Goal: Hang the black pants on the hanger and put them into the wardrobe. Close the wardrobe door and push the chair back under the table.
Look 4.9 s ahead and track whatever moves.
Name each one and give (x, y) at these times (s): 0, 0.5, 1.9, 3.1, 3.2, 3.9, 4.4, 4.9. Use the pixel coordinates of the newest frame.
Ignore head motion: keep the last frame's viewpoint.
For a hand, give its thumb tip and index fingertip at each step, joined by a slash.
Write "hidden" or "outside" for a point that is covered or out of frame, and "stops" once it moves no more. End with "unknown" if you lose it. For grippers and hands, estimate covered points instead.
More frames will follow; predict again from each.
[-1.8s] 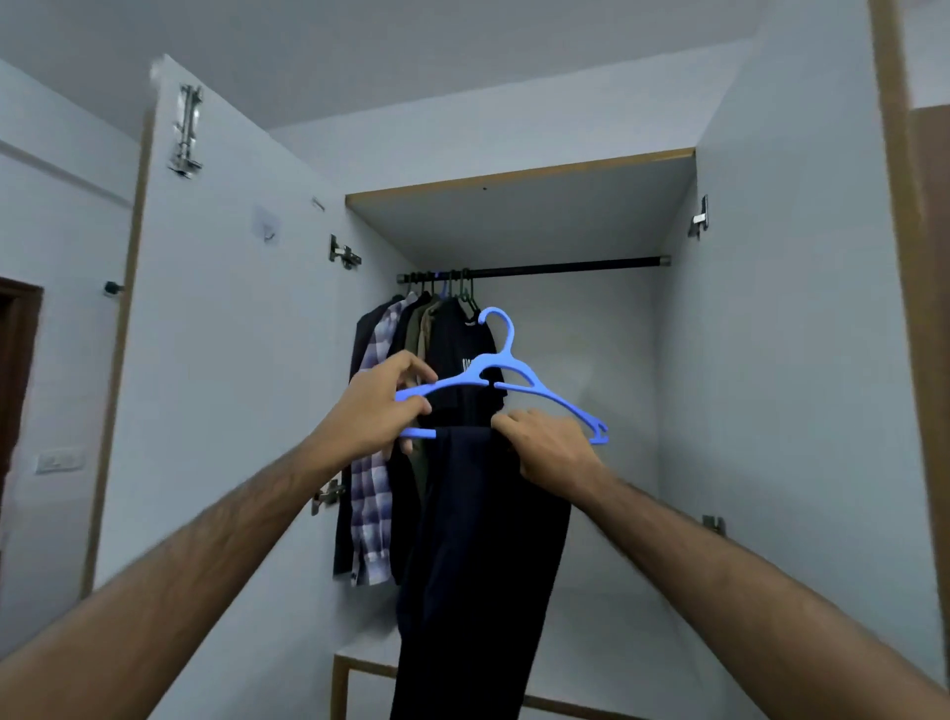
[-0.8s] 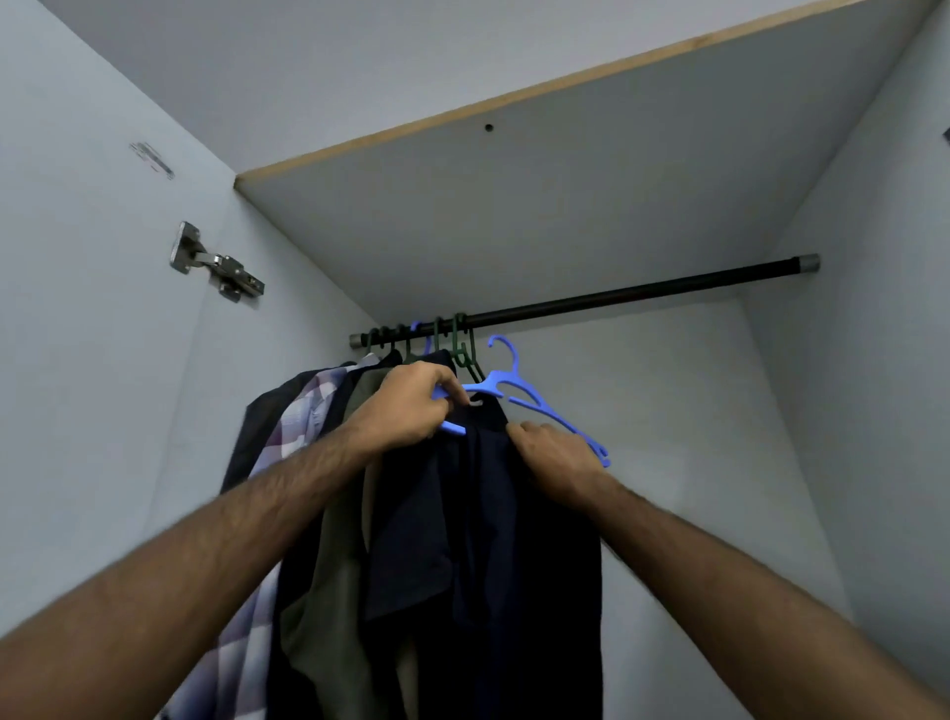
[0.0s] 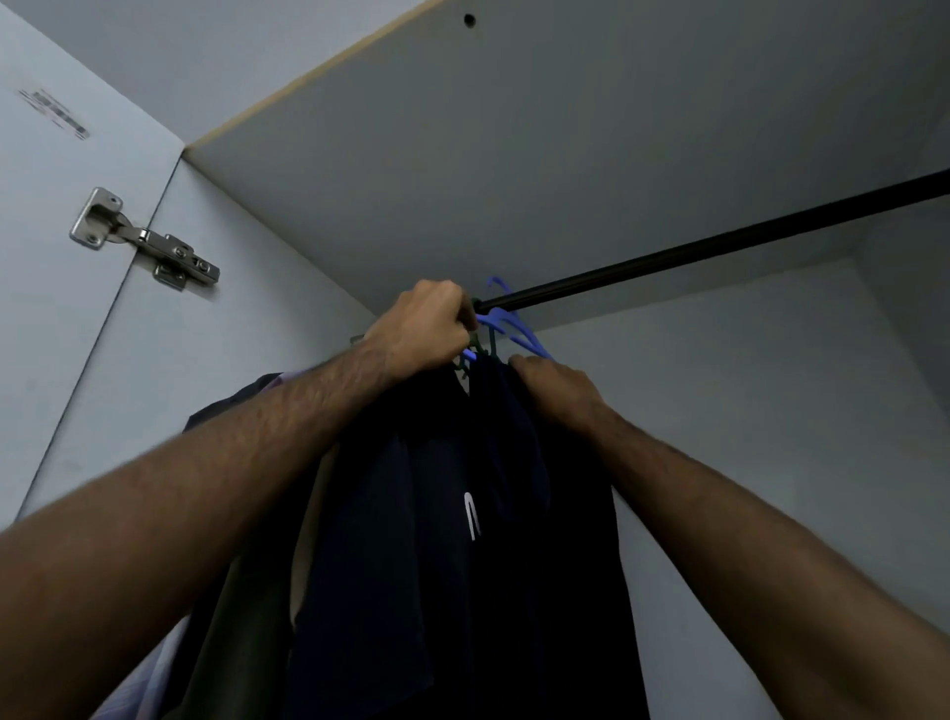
blue plastic hanger: (502, 319) (516, 345) hidden (581, 351) stops
black pants: (552, 542) (538, 585) hidden outside stops
left wooden wardrobe door: (62, 282) (62, 282) outside hidden hidden outside hidden hidden
left hand: (443, 325)/(471, 325) (445, 366)/(455, 368) unknown
right hand: (519, 381)/(520, 376) (520, 443)/(507, 414) unknown

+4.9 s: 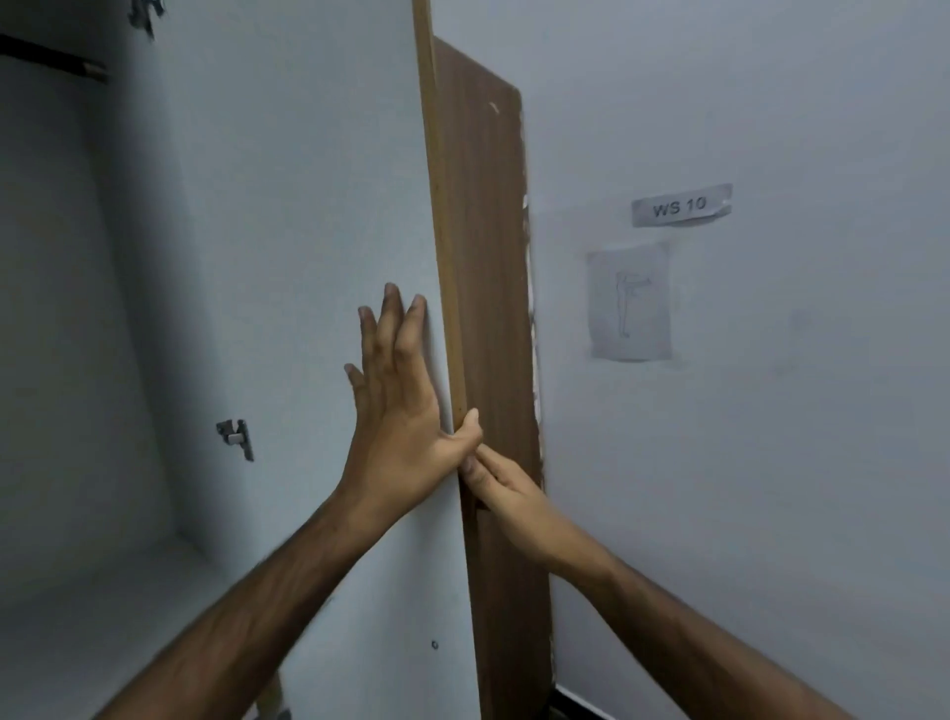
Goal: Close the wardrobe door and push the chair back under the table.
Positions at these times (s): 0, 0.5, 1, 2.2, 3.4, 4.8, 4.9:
right wooden wardrobe door: (334, 341) (308, 457) (133, 498) (156, 484) (158, 497) outside outside
left hand: (478, 411)/(414, 301) (371, 454)/(281, 325) outside outside outside unknown
right hand: (454, 458)/(435, 436) (358, 616)/(321, 507) outside outside outside unknown

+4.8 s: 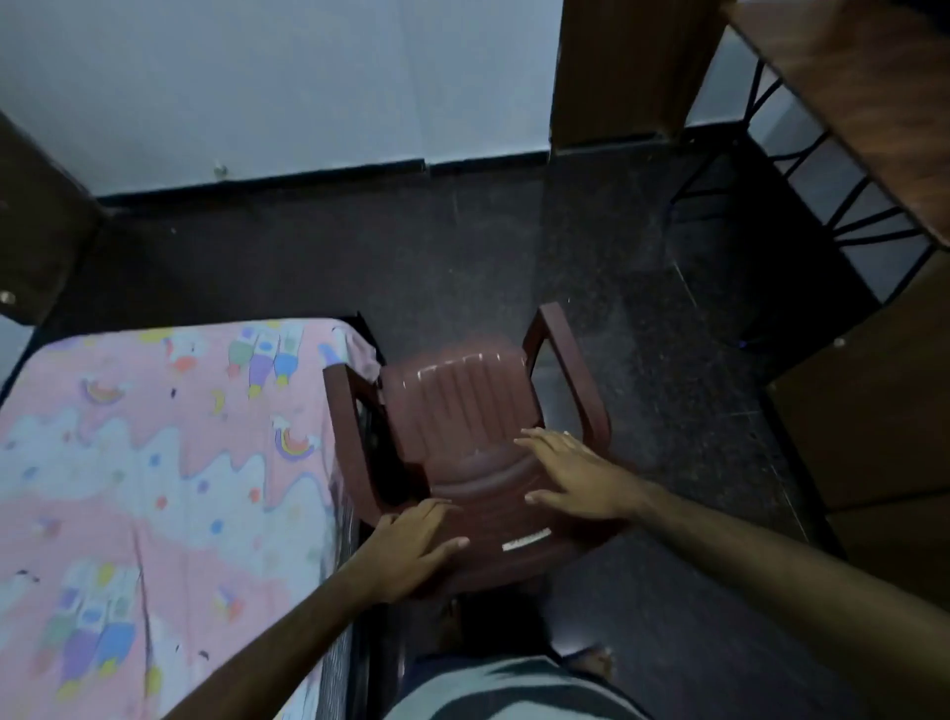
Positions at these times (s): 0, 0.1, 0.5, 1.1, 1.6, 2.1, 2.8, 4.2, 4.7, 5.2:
maroon plastic armchair: (468, 445) (459, 446) (450, 452) (460, 394) (498, 307) (546, 215) (582, 136) (699, 47) (716, 44) (719, 49)
left hand: (465, 539)/(458, 510) (467, 570)/(459, 543) (440, 606)/(463, 552) (390, 480)/(416, 466) (419, 348)/(425, 345) (467, 225)/(485, 231) (512, 143)/(521, 152) (644, 69)/(651, 75) (669, 70)/(678, 76) (667, 71)/(680, 79)
right hand: (526, 495)/(518, 435) (515, 517)/(514, 460) (527, 594)/(514, 530) (479, 511)/(480, 485) (476, 383)/(492, 378) (499, 259)/(520, 271) (537, 158)/(557, 176) (653, 68)/(664, 90) (675, 72)/(689, 90) (673, 79)/(686, 93)

